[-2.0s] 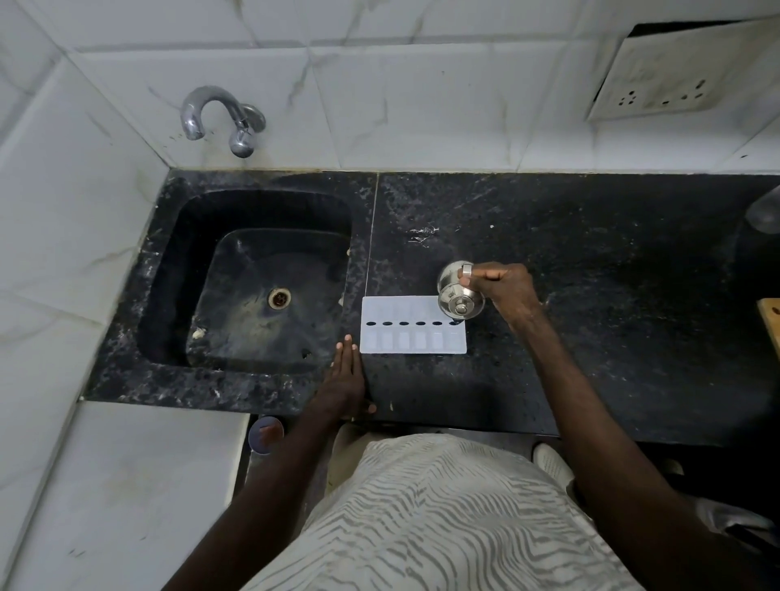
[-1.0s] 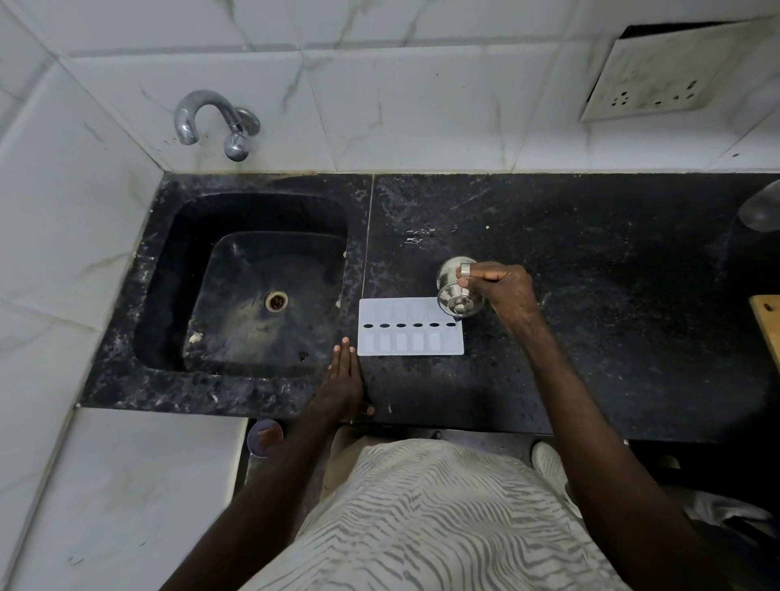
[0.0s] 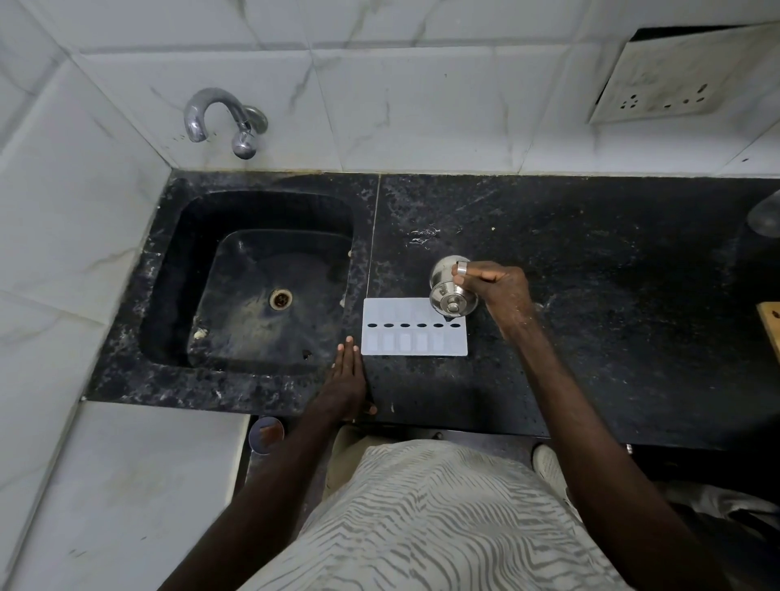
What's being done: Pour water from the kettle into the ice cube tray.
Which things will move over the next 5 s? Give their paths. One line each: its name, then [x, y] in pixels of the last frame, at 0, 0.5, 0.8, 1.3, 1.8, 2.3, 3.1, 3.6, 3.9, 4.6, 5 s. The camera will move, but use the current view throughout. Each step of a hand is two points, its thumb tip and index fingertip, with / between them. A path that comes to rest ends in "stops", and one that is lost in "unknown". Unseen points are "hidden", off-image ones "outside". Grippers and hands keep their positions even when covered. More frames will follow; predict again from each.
small steel kettle: [452, 286] [447, 286] [446, 288] [428, 290] [426, 289] [417, 285] [402, 288] [392, 285] [386, 285] [380, 284] [366, 282]
right hand: [457, 282]/[459, 272] [451, 284]/[453, 270] [449, 281]/[452, 270] [433, 286]/[434, 274] [431, 286]/[432, 273] [423, 273]/[426, 265] [408, 286]/[409, 274] [398, 276]/[399, 265] [391, 279]/[392, 268] [386, 276]/[387, 265] [370, 278]/[371, 266]

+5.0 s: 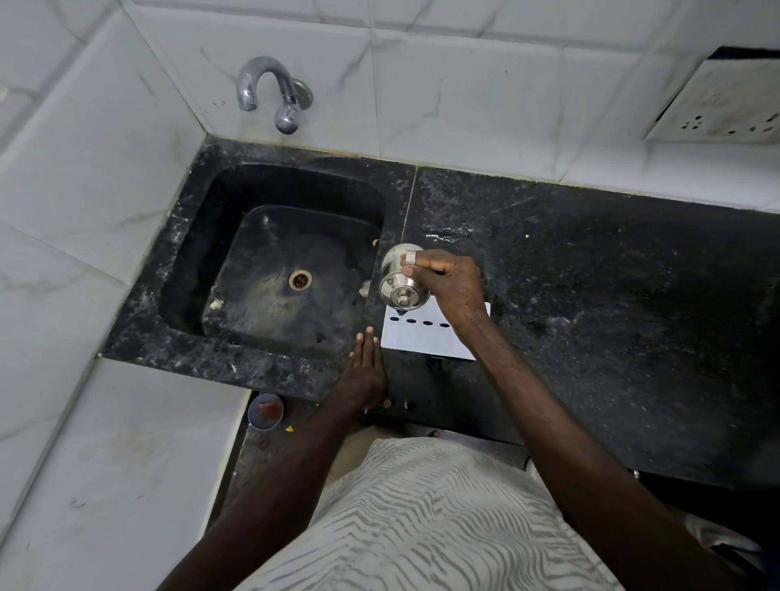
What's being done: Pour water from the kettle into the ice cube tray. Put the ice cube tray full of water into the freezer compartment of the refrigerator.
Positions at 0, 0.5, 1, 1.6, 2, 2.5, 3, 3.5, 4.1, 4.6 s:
small steel kettle: [402, 277] [398, 276] [398, 273] [418, 271] [449, 259] [456, 254] stops
white ice cube tray: [435, 327] [435, 327] [435, 327] [435, 327] [435, 327] [435, 327] [436, 325] [431, 333] [425, 339] [432, 319]
left hand: [389, 402]/[368, 339] [388, 400]/[369, 340] [389, 402]/[369, 339] [393, 402]/[370, 341] [393, 400]/[369, 341] [392, 401]/[369, 340] [387, 356]/[379, 332] [376, 330]/[384, 332] [372, 335]/[374, 334] [377, 306]/[381, 311]
right hand: [407, 272]/[409, 260] [403, 273]/[403, 260] [403, 272]/[406, 261] [427, 253]/[427, 253] [454, 234]/[460, 250] [461, 230]/[465, 242] [497, 315]/[496, 311] [481, 344]/[482, 331] [475, 351]/[478, 333] [487, 323]/[490, 310]

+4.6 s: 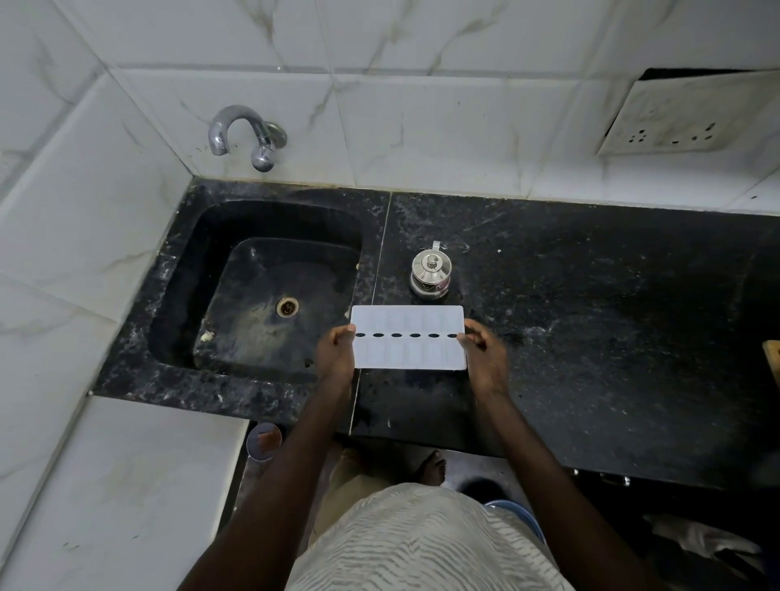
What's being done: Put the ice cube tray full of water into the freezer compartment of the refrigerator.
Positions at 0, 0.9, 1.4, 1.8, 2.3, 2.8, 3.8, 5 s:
white ice cube tray: [407, 336] [425, 274] [398, 299] [318, 389] outside outside outside hidden
left hand: [354, 328]/[358, 332] [310, 243]/[349, 241] [291, 277]/[317, 268] [195, 376]/[214, 356] outside outside outside unknown
right hand: [459, 337]/[462, 324] [514, 254]/[519, 236] [498, 273]/[503, 252] [426, 353]/[434, 326] [225, 537]/[225, 504] outside outside unknown

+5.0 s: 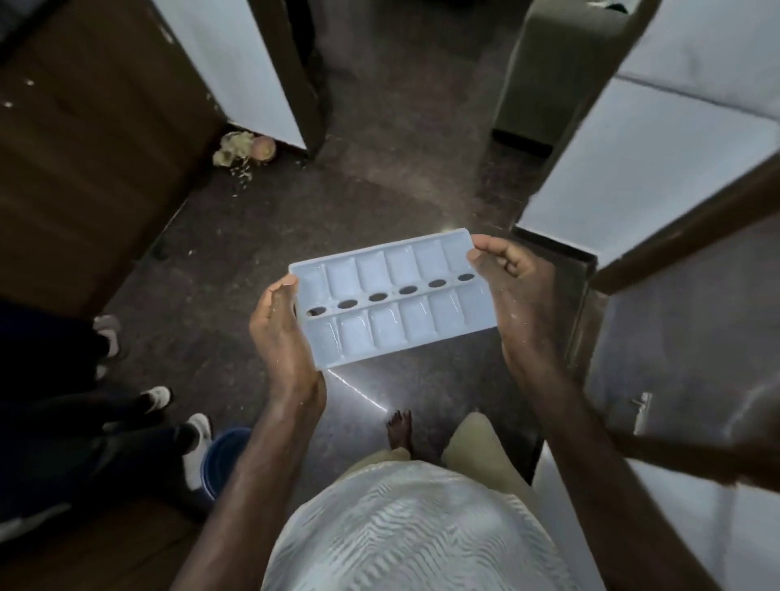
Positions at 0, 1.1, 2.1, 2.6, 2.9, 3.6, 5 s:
white ice cube tray: [392, 296] [355, 111] outside outside outside outside outside
left hand: [294, 285]/[306, 279] [296, 144]/[304, 140] outside outside outside outside outside
right hand: [474, 256]/[471, 243] [370, 54]/[362, 48] outside outside outside outside outside

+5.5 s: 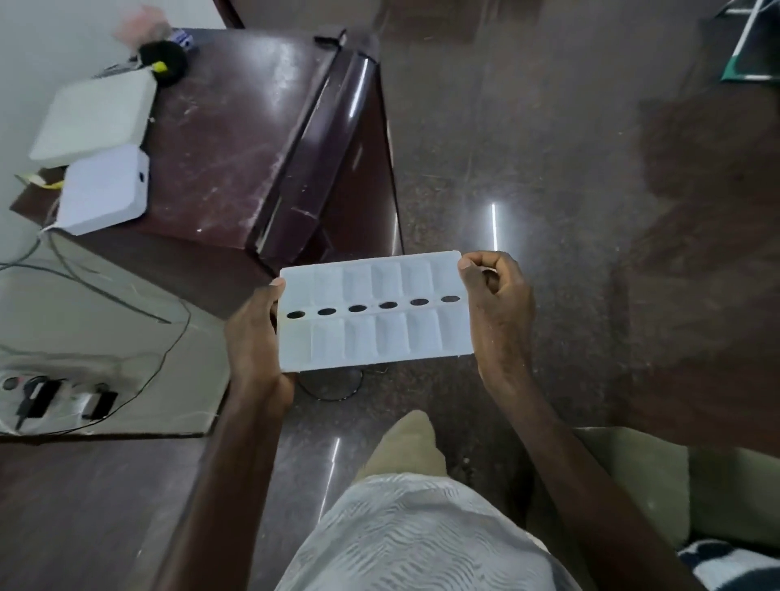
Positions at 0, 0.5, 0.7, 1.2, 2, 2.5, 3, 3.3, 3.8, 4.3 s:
white ice cube tray: [374, 310] [522, 196] [575, 148] [707, 84] outside outside outside outside outside [724, 131]
left hand: [285, 282]/[299, 288] [450, 165]/[463, 171] [506, 111]/[512, 122] [656, 31]/[650, 46] outside outside outside outside outside [714, 162]/[684, 166]
right hand: [467, 260]/[465, 260] [603, 158]/[601, 158] [654, 114]/[649, 115] outside/[778, 70] outside outside outside outside outside [717, 72]/[703, 77]

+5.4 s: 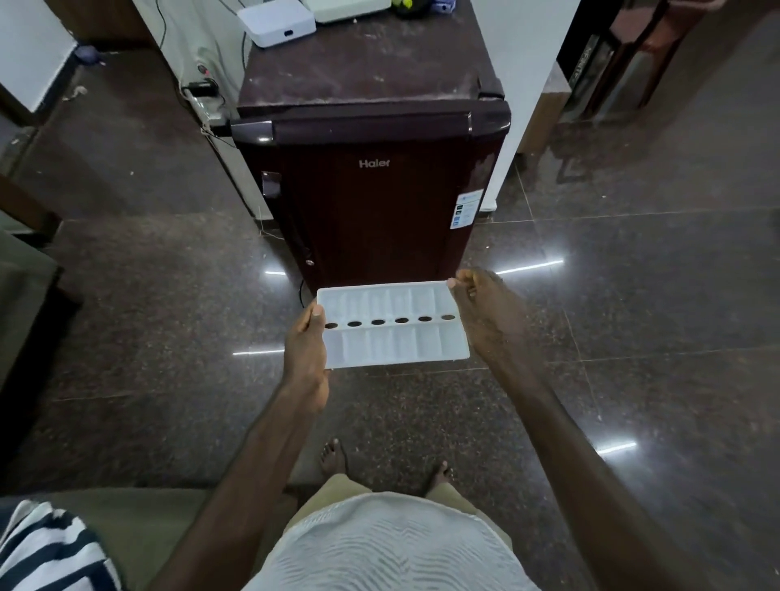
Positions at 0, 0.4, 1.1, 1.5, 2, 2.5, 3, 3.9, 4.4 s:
white ice cube tray: [391, 323] [322, 291] [255, 274] [245, 270] [212, 259] [212, 252] [251, 275] [362, 298] [363, 277]
maroon refrigerator door: [372, 201] [372, 201] [392, 210] [392, 209] [386, 223] [392, 257] [425, 295] [505, 317] [516, 323]
left hand: [318, 307]/[334, 301] [253, 274]/[270, 266] [181, 258]/[201, 252] [171, 256]/[192, 248] [126, 244]/[146, 238] [113, 239]/[135, 237] [146, 257]/[172, 253] [277, 274]/[290, 265] [282, 259]/[298, 254]
right hand: [454, 278]/[457, 277] [333, 185]/[360, 152] [281, 141]/[308, 104] [283, 135]/[312, 106] [291, 140]/[311, 134] [328, 185]/[333, 188] [416, 243]/[408, 235] [544, 282]/[544, 258] [456, 252]/[447, 277]

